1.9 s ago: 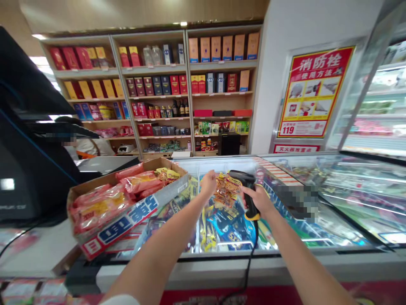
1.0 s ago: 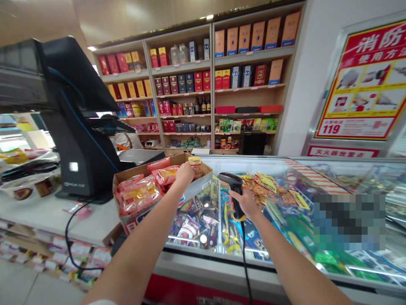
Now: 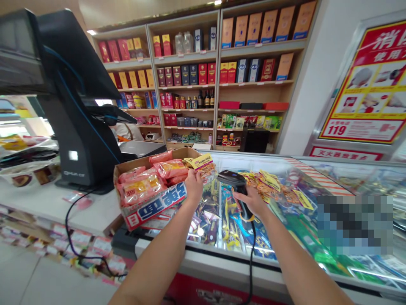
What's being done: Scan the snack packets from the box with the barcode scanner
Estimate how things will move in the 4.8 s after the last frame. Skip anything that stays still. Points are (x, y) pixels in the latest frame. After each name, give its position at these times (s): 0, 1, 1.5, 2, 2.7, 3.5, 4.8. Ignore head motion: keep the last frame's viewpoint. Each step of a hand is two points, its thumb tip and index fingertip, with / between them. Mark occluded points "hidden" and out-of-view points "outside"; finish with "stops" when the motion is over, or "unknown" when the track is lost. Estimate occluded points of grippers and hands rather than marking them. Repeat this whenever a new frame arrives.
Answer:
black and yellow barcode scanner: (239, 186) (290, 185) (260, 182) (243, 187) (246, 187) (244, 189) (248, 176)
yellow-topped snack packet: (204, 167) (253, 181) hidden hidden hidden hidden hidden
left hand: (197, 172)/(199, 174) (244, 169)/(247, 172) unknown
right hand: (232, 194)/(237, 199) (278, 184)/(282, 192) (251, 182)/(254, 190) (235, 191)/(240, 195) (239, 192)/(242, 195) (237, 195)/(241, 198) (240, 176)/(243, 183)

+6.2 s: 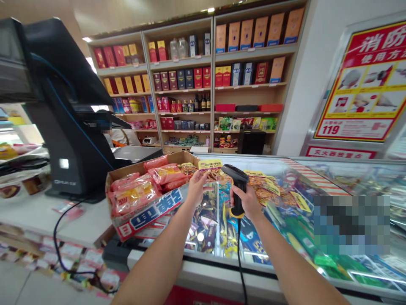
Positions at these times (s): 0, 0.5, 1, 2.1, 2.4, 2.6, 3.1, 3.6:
black and yellow barcode scanner: (239, 183) (226, 193) (230, 194) (268, 183) (258, 184) (240, 179) (235, 184) (236, 185)
yellow-topped snack packet: (211, 171) (189, 181) (189, 185) (230, 180) (235, 182) hidden hidden hidden
left hand: (209, 174)/(206, 173) (198, 175)/(198, 180) (198, 176)/(198, 177) (226, 174)/(225, 169) (220, 173)/(220, 172) (196, 162)/(193, 161) (189, 165)/(185, 162) (195, 175)/(190, 177)
right hand: (231, 185)/(233, 194) (222, 203)/(225, 208) (224, 204)/(227, 203) (257, 184)/(261, 189) (249, 183)/(253, 192) (232, 179)/(236, 188) (227, 188)/(231, 194) (229, 191)/(233, 197)

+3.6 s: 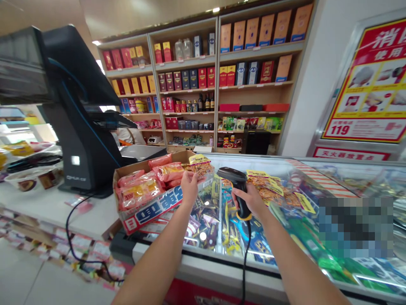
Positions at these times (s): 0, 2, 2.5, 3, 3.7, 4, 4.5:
black and yellow barcode scanner: (238, 184) (242, 179) (236, 180) (239, 181) (244, 182) (239, 199) (235, 208)
yellow-topped snack packet: hidden hidden (191, 163) (204, 159) (215, 174) (196, 189) (196, 190)
left hand: (197, 173)/(193, 175) (196, 158)/(190, 158) (193, 165)/(187, 161) (203, 161)/(201, 161) (208, 178)/(207, 180) (206, 194)/(203, 193) (206, 194)/(202, 194)

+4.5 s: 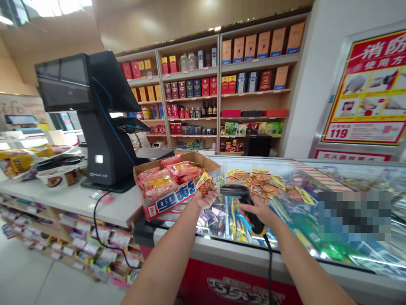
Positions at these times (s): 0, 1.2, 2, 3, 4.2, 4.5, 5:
black and yellow barcode scanner: (242, 197) (270, 172) (254, 163) (251, 171) (244, 176) (243, 178) (265, 166)
yellow-topped snack packet: (206, 185) (235, 181) hidden hidden hidden hidden hidden
yellow-topped snack packet: hidden hidden hidden (199, 154) (210, 163) (210, 164) (226, 167)
left hand: (214, 189)/(210, 188) (228, 177)/(229, 176) unknown
right hand: (239, 204)/(242, 205) (261, 174)/(264, 180) (247, 165)/(249, 172) (243, 174)/(246, 180) (237, 183)/(241, 186) (236, 184)/(242, 189) (256, 167)/(258, 171)

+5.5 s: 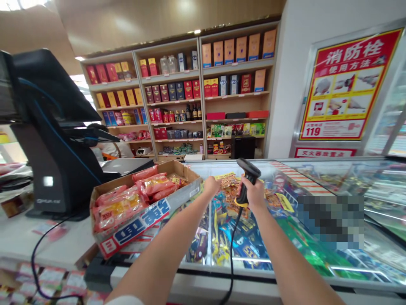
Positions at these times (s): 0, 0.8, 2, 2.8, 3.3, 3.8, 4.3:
black and yellow barcode scanner: (249, 175) (233, 182) (220, 195) (242, 177) (238, 178) (233, 178) (232, 181)
yellow-topped snack packet: hidden (182, 175) (188, 185) (213, 192) (219, 207) stops
left hand: (223, 180)/(220, 184) (181, 168)/(178, 169) (178, 180)/(181, 180) (204, 187)/(205, 188) (188, 169)/(186, 170) unknown
right hand: (240, 176)/(243, 180) (224, 184)/(228, 191) (215, 205)/(220, 205) (233, 180)/(237, 186) (229, 182)/(233, 188) (225, 185)/(228, 190) (224, 186)/(227, 192)

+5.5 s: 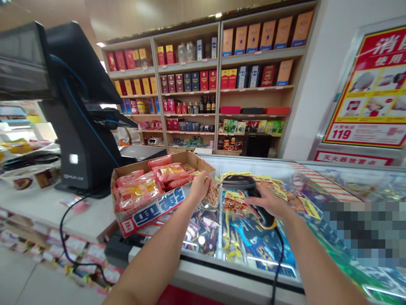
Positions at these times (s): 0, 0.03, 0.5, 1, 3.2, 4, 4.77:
black and yellow barcode scanner: (246, 188) (246, 190) (245, 193) (246, 191) (247, 177) (257, 179) (244, 183)
yellow-topped snack packet: (211, 191) (211, 192) (210, 190) (210, 191) (229, 203) stops
yellow-topped snack packet: hidden hidden hidden hidden hidden (236, 179) (228, 185)
left hand: (211, 179)/(211, 181) (211, 179)/(210, 181) (208, 177)/(207, 178) (208, 177)/(207, 179) (196, 155)/(195, 156) (216, 175)/(219, 176) (230, 182)/(226, 184)
right hand: (242, 199)/(248, 201) (243, 200)/(248, 202) (244, 205)/(250, 206) (244, 203)/(249, 204) (243, 186)/(244, 186) (244, 185)/(249, 184) (231, 193)/(231, 188)

